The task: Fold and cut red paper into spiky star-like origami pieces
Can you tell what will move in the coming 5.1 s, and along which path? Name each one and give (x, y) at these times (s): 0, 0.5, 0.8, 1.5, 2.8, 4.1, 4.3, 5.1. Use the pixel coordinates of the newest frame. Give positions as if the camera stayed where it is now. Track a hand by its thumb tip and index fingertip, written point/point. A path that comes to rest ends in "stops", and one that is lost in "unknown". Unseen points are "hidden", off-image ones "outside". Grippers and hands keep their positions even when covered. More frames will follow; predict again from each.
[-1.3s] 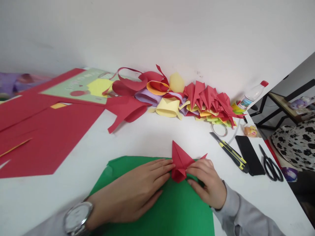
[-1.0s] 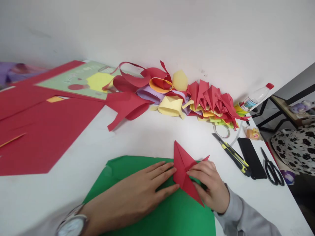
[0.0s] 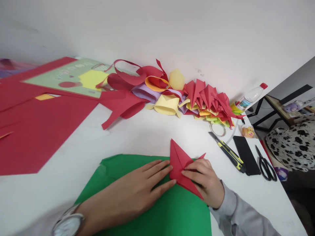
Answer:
red paper origami star: (181, 167) (181, 164) (180, 162) stops
left hand: (159, 189)/(176, 183) (163, 188)/(176, 178) (165, 185)/(176, 177) (173, 191)/(174, 180) (168, 200)/(181, 179) (175, 203)/(183, 180) (170, 204)/(182, 179) (169, 202)/(185, 179)
right hand: (190, 179)/(180, 173) (187, 182)/(180, 171) (185, 182)/(181, 169) (187, 180)/(181, 170) (182, 186)/(182, 166) (179, 187)/(179, 169) (181, 184)/(179, 170) (181, 185)/(181, 169)

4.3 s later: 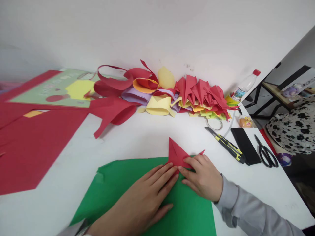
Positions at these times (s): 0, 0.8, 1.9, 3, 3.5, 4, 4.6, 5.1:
left hand: (172, 202)/(181, 177) (171, 200)/(184, 176) (176, 198)/(179, 181) (172, 185)/(171, 167) (176, 189)/(181, 171) (167, 216)/(162, 175) (176, 222)/(179, 183) (173, 206)/(175, 178)
right hand: (181, 182)/(178, 168) (181, 182)/(179, 167) (182, 177)/(177, 169) (178, 173)/(179, 168) (176, 178)/(177, 166) (178, 172)/(180, 164) stops

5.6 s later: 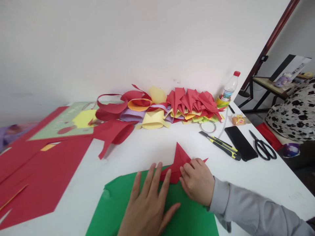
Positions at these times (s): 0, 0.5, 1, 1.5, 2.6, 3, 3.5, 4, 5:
red paper origami star: (179, 165) (180, 163) (179, 161) (179, 159) (178, 145) (177, 145) (176, 148) (176, 146) (177, 145)
left hand: (179, 199)/(172, 171) (182, 187)/(178, 165) unknown

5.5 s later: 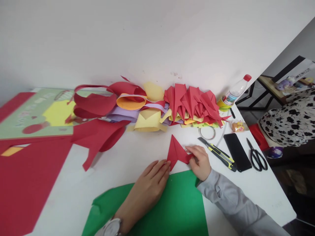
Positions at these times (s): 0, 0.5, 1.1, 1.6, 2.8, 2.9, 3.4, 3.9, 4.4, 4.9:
red paper origami star: (176, 154) (175, 154) (173, 154) (174, 154) (174, 157) (173, 156) (174, 156) (165, 172) (169, 173) (171, 170)
left hand: (165, 177)/(172, 170) (171, 180)/(174, 168) (169, 179)/(168, 170) (168, 176)/(172, 169) (162, 170)/(165, 168) (161, 168)/(162, 166) (169, 173)/(171, 170) (169, 178)/(168, 183) (179, 187)/(174, 194) (181, 186)/(174, 196)
right hand: (193, 158)/(184, 148) (182, 163)/(173, 158) (178, 165)/(172, 161) (175, 167)/(173, 157) (173, 170)/(172, 163) (172, 171)/(172, 163) (170, 172)/(173, 163) (177, 193)/(171, 185) (172, 179)/(175, 183) (174, 175)/(179, 175)

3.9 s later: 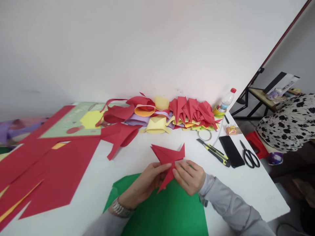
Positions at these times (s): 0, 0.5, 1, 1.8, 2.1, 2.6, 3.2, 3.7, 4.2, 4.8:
red paper origami star: (169, 160) (172, 163) (174, 161) (174, 160) (172, 158) (176, 162) (177, 161) (173, 160) stops
left hand: (172, 163)/(171, 170) (180, 171)/(175, 179) (181, 172)/(176, 182) (180, 171)/(176, 179) (180, 169)/(177, 176) (182, 173)/(179, 178) (181, 170)/(181, 177) (166, 169)/(159, 174) (163, 168)/(169, 161) (162, 169)/(164, 171)
right hand: (178, 177)/(173, 171) (174, 166)/(177, 173) (175, 163)/(180, 168) (176, 161)/(180, 169) (176, 162)/(178, 166) (177, 161)/(183, 173) (179, 159)/(183, 174) (186, 161)/(187, 157) (186, 165)/(180, 157) (186, 164)/(181, 163)

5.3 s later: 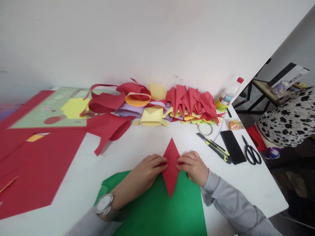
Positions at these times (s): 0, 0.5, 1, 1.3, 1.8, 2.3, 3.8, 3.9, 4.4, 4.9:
red paper origami star: (171, 165) (171, 165) (170, 166) (171, 166) (172, 165) (172, 166) (173, 165) (173, 165) (173, 165) (174, 159)
left hand: (159, 168)/(170, 170) (157, 186)/(170, 171) (150, 182)/(163, 171) (164, 172)/(168, 166) (160, 173)/(171, 162) (174, 181)/(176, 159) (153, 159)/(150, 154) (150, 158)/(148, 154) (161, 169)/(156, 156) (165, 172)/(160, 155)
right hand: (181, 167)/(175, 168) (177, 175)/(170, 168) (181, 171)/(176, 170) (182, 170)/(176, 169) (179, 171)/(176, 168) (173, 174)/(172, 157) (176, 165)/(182, 157) (176, 165)/(183, 159) (176, 165)/(185, 163) (179, 163)/(184, 152)

